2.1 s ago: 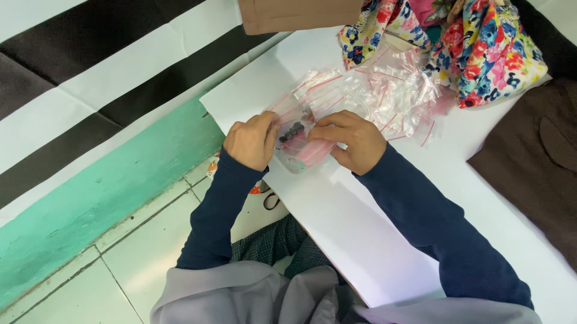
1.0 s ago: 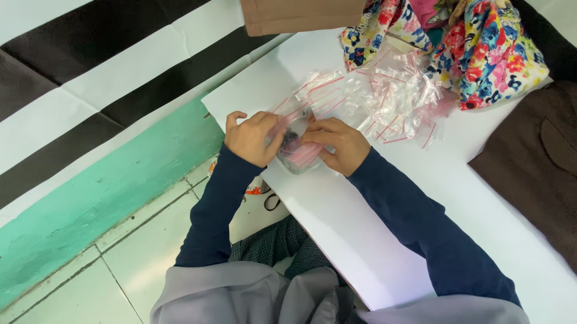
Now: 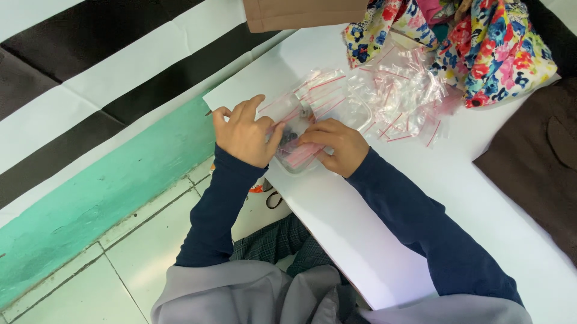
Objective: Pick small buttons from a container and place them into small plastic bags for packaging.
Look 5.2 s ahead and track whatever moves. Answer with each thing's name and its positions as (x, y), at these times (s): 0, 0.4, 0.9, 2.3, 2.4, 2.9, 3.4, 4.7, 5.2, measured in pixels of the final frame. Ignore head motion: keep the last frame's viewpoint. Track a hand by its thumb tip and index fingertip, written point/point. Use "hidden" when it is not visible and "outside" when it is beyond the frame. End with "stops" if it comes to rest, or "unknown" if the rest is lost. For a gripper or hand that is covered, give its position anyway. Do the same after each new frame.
left hand: (280, 123)/(268, 129) (285, 128)/(267, 120) (289, 138)/(277, 127) (290, 99)/(283, 79) (298, 107)/(292, 78) (317, 129)/(324, 70) (327, 128)/(345, 71) (372, 185)/(383, 163) (351, 168)/(350, 152)
right hand: (316, 149)/(299, 141) (316, 152)/(299, 140) (313, 179)/(306, 127) (378, 126)/(386, 99) (378, 130)/(386, 100) (375, 118)/(381, 101) (368, 117)/(367, 97) (396, 126)/(391, 121) (356, 164)/(355, 150)

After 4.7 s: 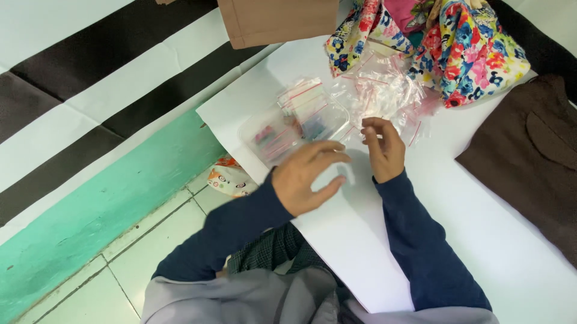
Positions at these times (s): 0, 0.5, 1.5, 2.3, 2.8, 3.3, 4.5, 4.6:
left hand: (345, 180)/(353, 159) (334, 169)/(333, 154) (397, 213)/(405, 191) (515, 298)/(555, 283) outside outside outside outside
right hand: (370, 126)/(366, 122) (338, 165)/(337, 151) (409, 206)/(415, 184) (538, 313)/(566, 301) outside outside outside outside

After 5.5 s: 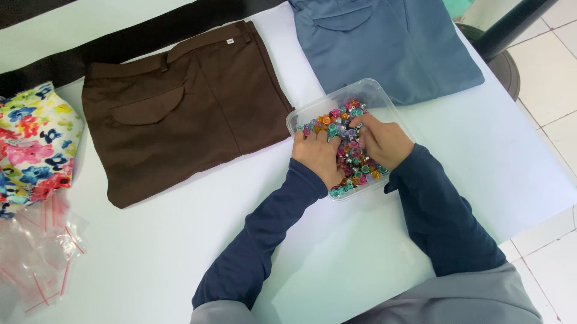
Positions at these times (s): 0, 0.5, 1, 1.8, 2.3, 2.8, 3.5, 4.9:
left hand: (339, 174)/(335, 144) (334, 154)/(334, 133) (333, 150)/(343, 126) (344, 156)/(339, 137) (340, 157)/(330, 164) (348, 153)/(333, 152) (334, 155)/(329, 145) (312, 177)/(308, 170)
right hand: (366, 130)/(352, 124) (355, 145)/(350, 136) (353, 133)/(349, 124) (357, 126)/(349, 116) (351, 134)/(345, 153) (353, 132)/(355, 141) (347, 155)/(345, 147) (319, 174)/(314, 175)

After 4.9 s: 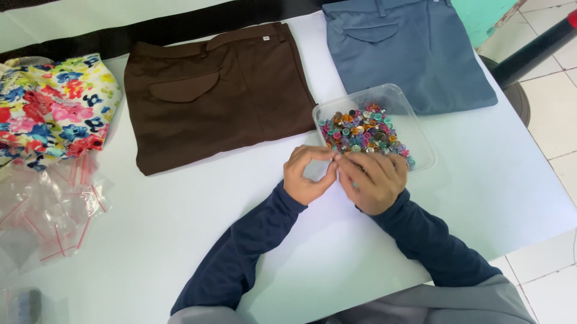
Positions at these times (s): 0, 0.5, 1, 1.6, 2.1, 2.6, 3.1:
small shiny green button: (336, 157) (279, 172) (270, 166) stops
left hand: (336, 163)/(335, 155) (273, 178)/(271, 178) (266, 171)/(263, 165) (268, 172)/(263, 162) (301, 202)/(303, 195) (353, 144)/(352, 121) (349, 151)/(345, 140)
right hand: (343, 160)/(340, 159) (281, 180)/(278, 171) (273, 177)/(268, 167) (275, 179)/(267, 165) (316, 168)/(322, 162) (351, 182)/(354, 118) (354, 164)/(358, 134)

